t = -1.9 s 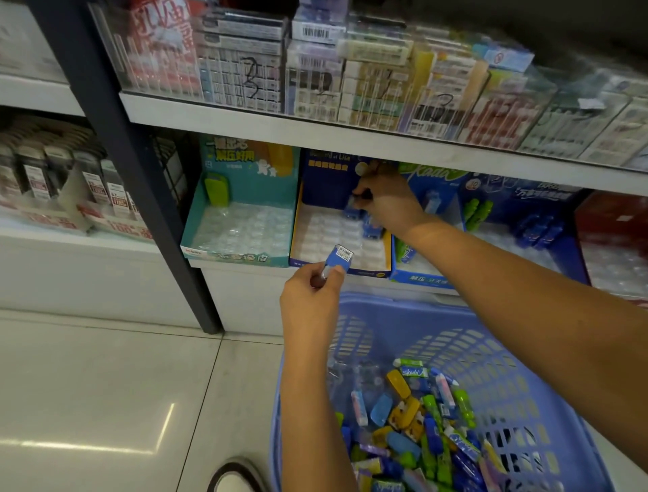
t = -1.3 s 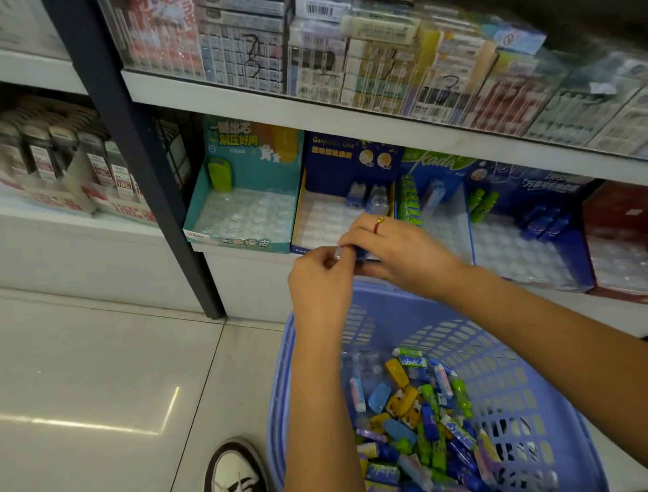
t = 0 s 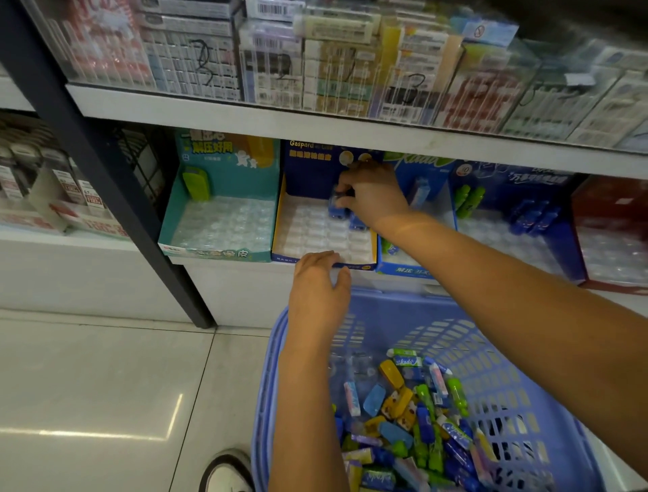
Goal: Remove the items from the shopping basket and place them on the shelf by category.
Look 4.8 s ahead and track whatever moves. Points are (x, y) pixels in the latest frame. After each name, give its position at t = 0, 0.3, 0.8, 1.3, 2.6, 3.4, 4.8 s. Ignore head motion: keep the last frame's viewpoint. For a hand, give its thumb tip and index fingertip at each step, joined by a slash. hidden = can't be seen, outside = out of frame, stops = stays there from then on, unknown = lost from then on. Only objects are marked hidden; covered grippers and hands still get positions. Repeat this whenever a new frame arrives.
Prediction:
yellow and white character eraser: hidden hidden hidden (412, 407) (300, 187) (298, 191) (297, 192)
yellow and white character eraser: hidden hidden hidden hidden (308, 252) (302, 246) (318, 194)
left hand: (342, 264)/(337, 250) (350, 260)/(359, 261) (386, 428)/(381, 413) (390, 395)/(390, 397) (308, 252)/(307, 248) (297, 244)/(299, 245) (346, 259)/(332, 238)
right hand: (342, 197)/(343, 186) (350, 207)/(350, 201) (418, 403)/(418, 402) (417, 410)/(420, 408) (311, 179)/(308, 173) (306, 178)/(305, 176) (325, 184)/(324, 184)

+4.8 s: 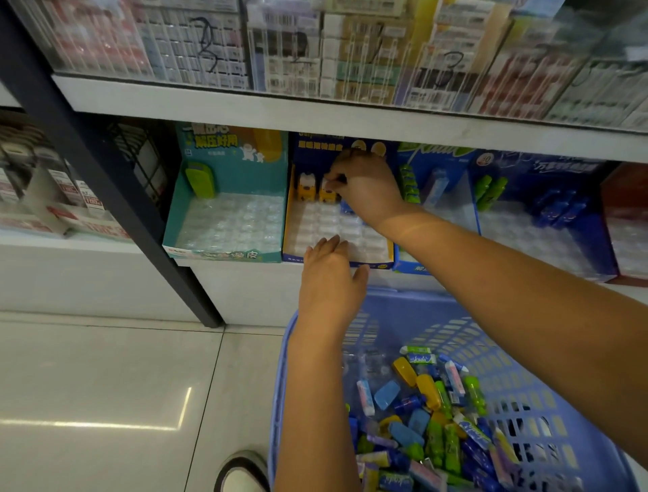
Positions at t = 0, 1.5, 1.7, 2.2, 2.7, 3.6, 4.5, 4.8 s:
orange-yellow flat case: (405, 371) (405, 371) (410, 373) (416, 378) (278, 199) (227, 180) stops
orange-yellow flat case: hidden (389, 399) (388, 384) (382, 350) (228, 251) (215, 251) (205, 245) (224, 183)
left hand: (362, 259)/(345, 235) (397, 404)/(382, 406) (394, 389)/(387, 403) (392, 353)/(391, 355) (233, 253)/(242, 254) (223, 254)/(222, 243) (214, 233)/(227, 252) (243, 222)/(230, 212)
right hand: (336, 178)/(335, 178) (391, 404)/(392, 405) (412, 389)/(411, 368) (419, 376)/(412, 361) (284, 201)/(284, 179) (231, 170)/(232, 165) (232, 271)/(193, 236) (227, 184)/(215, 161)

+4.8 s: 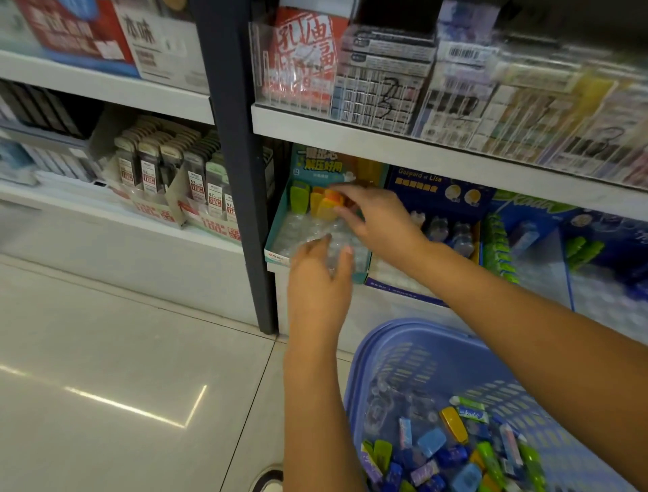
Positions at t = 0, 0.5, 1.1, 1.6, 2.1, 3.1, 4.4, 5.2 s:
orange-yellow flat case: (329, 204) (316, 209) stops
lime green flat case: (382, 453) (382, 453) (382, 453) (382, 453) (398, 435) (448, 379) (340, 207) hidden
lime green flat case: hidden hidden hidden hidden hidden (431, 307) (322, 268) (343, 209)
left hand: (347, 243)/(330, 231) (359, 267)/(341, 250) (352, 263)/(337, 247) (435, 380)/(430, 398) (386, 465)/(380, 460) (432, 295)/(445, 297) (316, 249)/(330, 249) (374, 263)/(357, 261)
right hand: (334, 206)/(326, 184) (320, 209)/(313, 192) (329, 201)/(320, 184) (477, 429)/(477, 419) outside/(410, 488) (441, 376)/(444, 354) (347, 211)/(341, 181) (350, 207)/(346, 189)

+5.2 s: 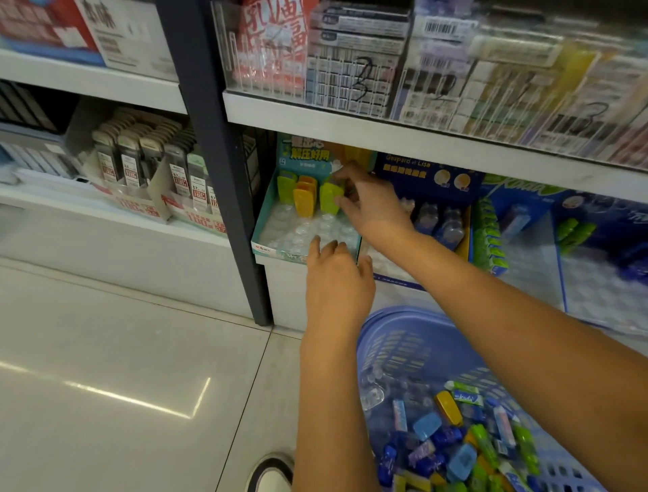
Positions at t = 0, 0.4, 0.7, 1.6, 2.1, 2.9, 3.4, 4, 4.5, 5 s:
blue bottle-shaped eraser: hidden hidden hidden hidden hidden (588, 397) outside outside outside outside
blue bottle-shaped eraser: hidden hidden hidden hidden hidden (471, 408) outside (631, 308) (629, 307) outside
blue bottle-shaped eraser: hidden hidden hidden hidden hidden hidden (594, 336) (586, 300) (583, 300) (608, 299)
left hand: (362, 253)/(346, 250) (367, 257)/(352, 260) (364, 263)/(351, 261) (420, 444)/(400, 436) (424, 446)/(408, 440) (488, 429)/(469, 430) outside outside/(644, 317) outside/(636, 313) outside
right hand: (337, 196)/(333, 178) (330, 206)/(320, 191) (345, 200)/(332, 190) (448, 473)/(443, 407) (439, 465)/(429, 437) (598, 407)/(582, 385) outside outside outside outside

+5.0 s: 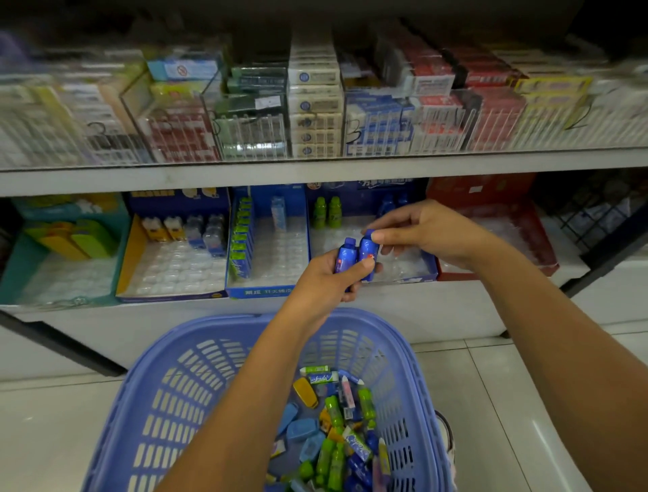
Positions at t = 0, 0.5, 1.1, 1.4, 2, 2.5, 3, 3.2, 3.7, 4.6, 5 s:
blue bottle-shaped eraser: (368, 254) (387, 218) (387, 223) stops
blue bottle-shaped eraser: (346, 260) (336, 257) (339, 257) (343, 255) (364, 231) (369, 216) (370, 223) stops
green bottle-shaped eraser: hidden hidden hidden hidden hidden hidden hidden hidden hidden (317, 371) (322, 299)
green bottle-shaped eraser: hidden hidden hidden hidden hidden hidden hidden hidden hidden (301, 413) (292, 338)
left hand: (372, 260)/(374, 258) (353, 255)/(357, 259) (332, 246)/(363, 246) (338, 252)/(348, 244) (358, 267)/(347, 241) (369, 292)/(357, 259) (368, 291)/(359, 259) (342, 309)/(344, 305) outside/(302, 478) (306, 429)/(296, 436) (308, 312)/(327, 323)
right hand: (370, 239)/(362, 232) (372, 193)/(379, 186) (364, 199)/(368, 194) (347, 213)/(347, 223) (375, 215)/(369, 204) (370, 204)/(364, 196) (370, 212)/(365, 202) (338, 240)/(354, 240) (340, 474)/(313, 451) (312, 387)/(312, 385) (312, 305)/(317, 308)

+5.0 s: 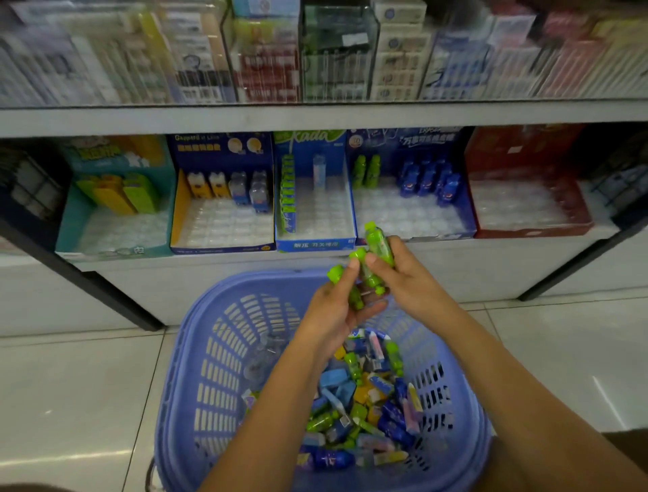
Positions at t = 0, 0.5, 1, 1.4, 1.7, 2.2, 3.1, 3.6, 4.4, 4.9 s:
green bottle-shaped eraser: (379, 246) (413, 229) (408, 176) (390, 169) (389, 170) (392, 165) (392, 165) (392, 165) (392, 165) hidden
green bottle-shaped eraser: (367, 271) (369, 251) (374, 245) (368, 245) (372, 245) (358, 223) (362, 179) stops
green bottle-shaped eraser: (344, 285) (349, 261) (359, 254) (352, 253) (357, 253) (340, 239) (335, 243) (347, 227) (398, 182) (377, 179)
left hand: (361, 260)/(376, 272) (379, 250)/(385, 255) (384, 243)/(390, 241) (376, 241)/(384, 240) (378, 246)/(386, 241) (354, 222)/(366, 218) (331, 220)/(349, 232) (338, 215)/(357, 214) (363, 237)/(357, 211) (366, 261)/(350, 219)
right hand: (364, 254)/(368, 258) (412, 212)/(399, 219) (409, 176)/(411, 160) (392, 169)/(388, 155) (389, 173)/(385, 158) (375, 208)/(379, 221) (362, 174)/(360, 162) (358, 183)/(360, 165) (400, 177)/(408, 171) (377, 179)/(385, 179)

